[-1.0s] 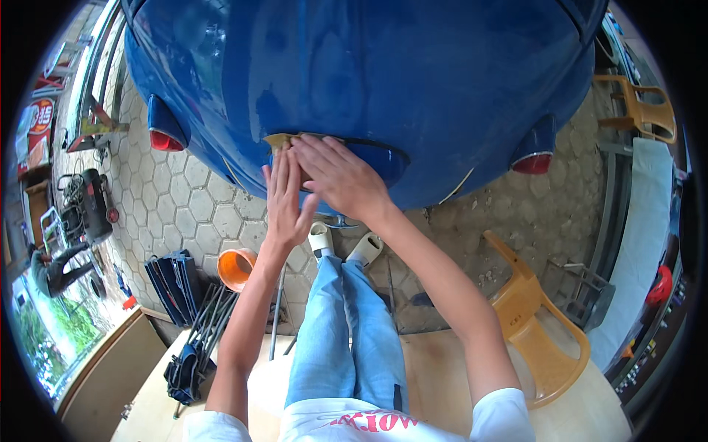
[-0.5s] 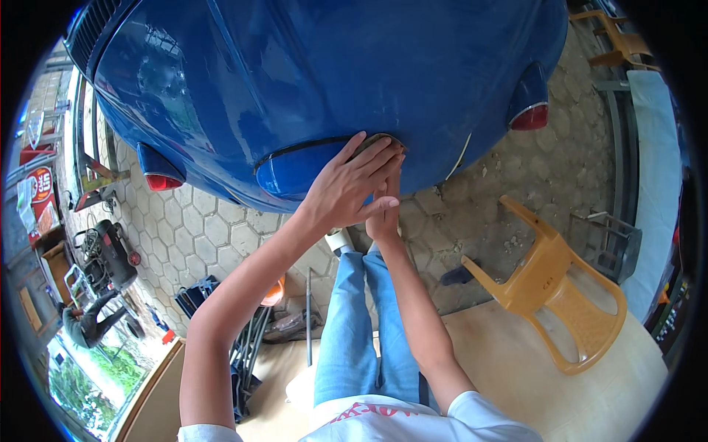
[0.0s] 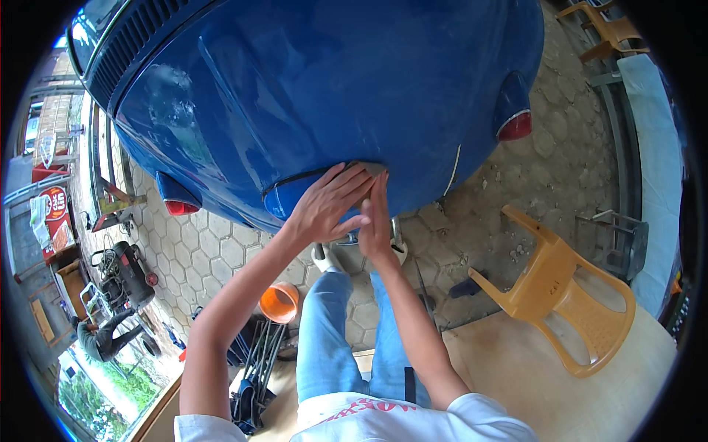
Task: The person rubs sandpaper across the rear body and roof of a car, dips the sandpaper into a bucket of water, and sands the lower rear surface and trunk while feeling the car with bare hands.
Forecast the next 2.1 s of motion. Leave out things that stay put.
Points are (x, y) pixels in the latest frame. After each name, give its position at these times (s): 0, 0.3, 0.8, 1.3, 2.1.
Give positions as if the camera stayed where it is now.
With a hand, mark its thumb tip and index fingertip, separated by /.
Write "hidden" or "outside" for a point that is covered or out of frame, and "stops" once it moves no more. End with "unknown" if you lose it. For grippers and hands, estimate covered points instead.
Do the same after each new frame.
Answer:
brown sandpaper piece: (370, 171) (356, 187) (365, 178) (382, 168) (390, 160)
left hand: (369, 224)/(368, 180) (346, 242)/(354, 196) (337, 216)/(359, 191) (365, 191)/(385, 172) (374, 193)/(398, 180)
right hand: (365, 209)/(381, 176) (344, 237)/(365, 199) (353, 229)/(374, 188) (394, 201)/(398, 161) (410, 214)/(404, 165)

